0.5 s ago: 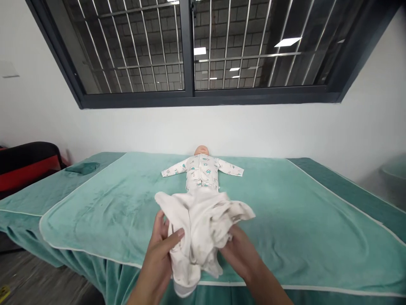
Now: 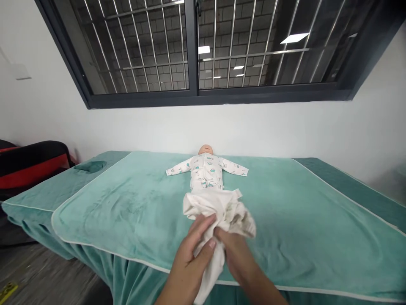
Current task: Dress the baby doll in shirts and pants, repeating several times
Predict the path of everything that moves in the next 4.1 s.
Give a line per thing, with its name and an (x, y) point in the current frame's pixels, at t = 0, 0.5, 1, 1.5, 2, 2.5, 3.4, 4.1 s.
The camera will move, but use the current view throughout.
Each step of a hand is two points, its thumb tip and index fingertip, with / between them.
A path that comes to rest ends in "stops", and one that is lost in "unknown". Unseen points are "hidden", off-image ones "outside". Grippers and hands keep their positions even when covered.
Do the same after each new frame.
bundle of white baby clothes: (217, 222) (266, 192) (274, 197) stops
left hand: (213, 235)/(211, 217) (196, 223)/(199, 219) (192, 173)/(196, 171) (201, 157)/(204, 154) (202, 154)/(205, 153) (204, 155)/(204, 154) (201, 153)/(204, 155) (204, 155)/(204, 154)
right hand: (214, 224)/(210, 219) (260, 195)/(263, 185) (219, 171)/(218, 165) (209, 156)/(207, 153) stops

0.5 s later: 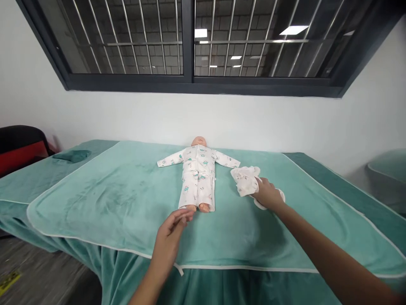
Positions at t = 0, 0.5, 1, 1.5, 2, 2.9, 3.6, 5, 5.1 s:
bundle of white baby clothes: (255, 185) (263, 189) stops
left hand: (187, 216)/(190, 212) (184, 166)/(188, 163) (194, 149)/(197, 146) stops
right hand: (250, 188)/(253, 178) (212, 164)/(210, 158) (202, 148)/(200, 146) (199, 148)/(196, 145) (200, 148)/(197, 144) (202, 148)/(200, 146) (200, 149)/(198, 145) (199, 148)/(195, 144) (199, 148)/(195, 144)

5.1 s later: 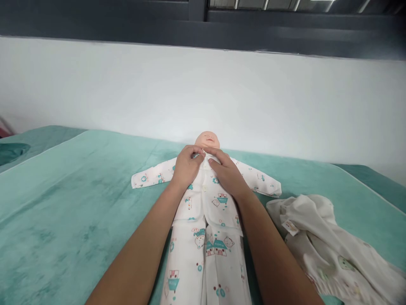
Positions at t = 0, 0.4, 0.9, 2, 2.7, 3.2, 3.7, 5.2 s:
right hand: (212, 161)/(203, 150) (211, 160)/(202, 152) (214, 160)/(205, 154) (211, 160)/(205, 155) (210, 160)/(203, 160) (212, 160)/(205, 153) (213, 160)/(207, 153) (211, 159)/(203, 159)

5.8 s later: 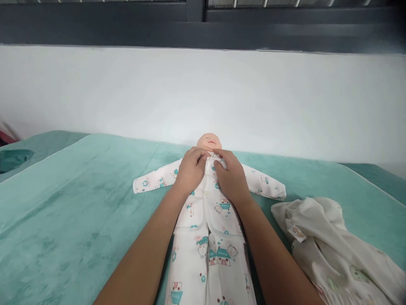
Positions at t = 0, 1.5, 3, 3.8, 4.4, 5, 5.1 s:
white baby shirt with teal print: (208, 188) (211, 193) (211, 193) (211, 192) (210, 193) (209, 197) (209, 198)
left hand: (204, 156)/(211, 158) (208, 176)/(209, 176) (209, 175)/(209, 177) (207, 174)/(210, 174) (210, 176)/(208, 172) (208, 191)/(209, 193) (206, 197)/(208, 197)
right hand: (219, 163)/(211, 154) (219, 171)/(211, 167) (217, 166)/(210, 165) (214, 164)/(210, 162) (212, 167)/(208, 166) (210, 181)/(214, 187) (212, 193)/(214, 194)

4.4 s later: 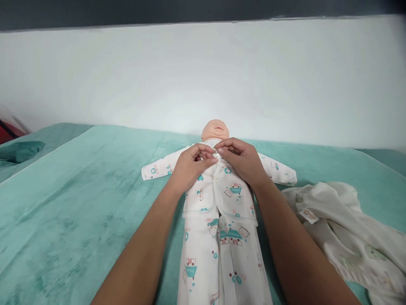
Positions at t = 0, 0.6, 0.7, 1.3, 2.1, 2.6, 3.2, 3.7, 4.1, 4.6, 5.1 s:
left hand: (218, 160)/(215, 156) (217, 174)/(217, 176) (214, 179)/(217, 180) (219, 181)/(216, 181) (201, 162)/(203, 155) (177, 158)/(187, 147) (180, 163)/(186, 150) (187, 159)/(195, 150) (184, 162)/(192, 150) (182, 159)/(190, 150) (187, 158)/(190, 149)
right hand: (220, 151)/(216, 150) (218, 165)/(223, 171) (221, 176)/(223, 177) (217, 176)/(219, 175) (219, 150)/(221, 150) (237, 158)/(225, 143) (264, 158)/(255, 148) unknown

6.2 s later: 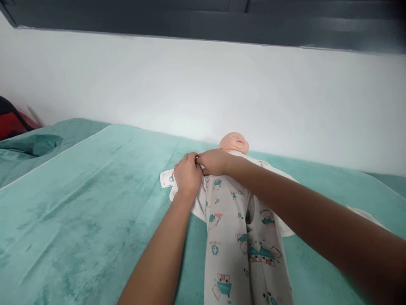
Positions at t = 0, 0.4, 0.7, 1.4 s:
baby doll: (241, 213) (251, 214) (253, 215) (243, 214)
left hand: (193, 165)/(199, 157) (195, 165)/(200, 161) (195, 169)/(200, 161) (183, 167)/(187, 163)
right hand: (203, 171)/(200, 171) (216, 159)/(208, 158) (219, 156)/(209, 152) (230, 156)/(223, 150)

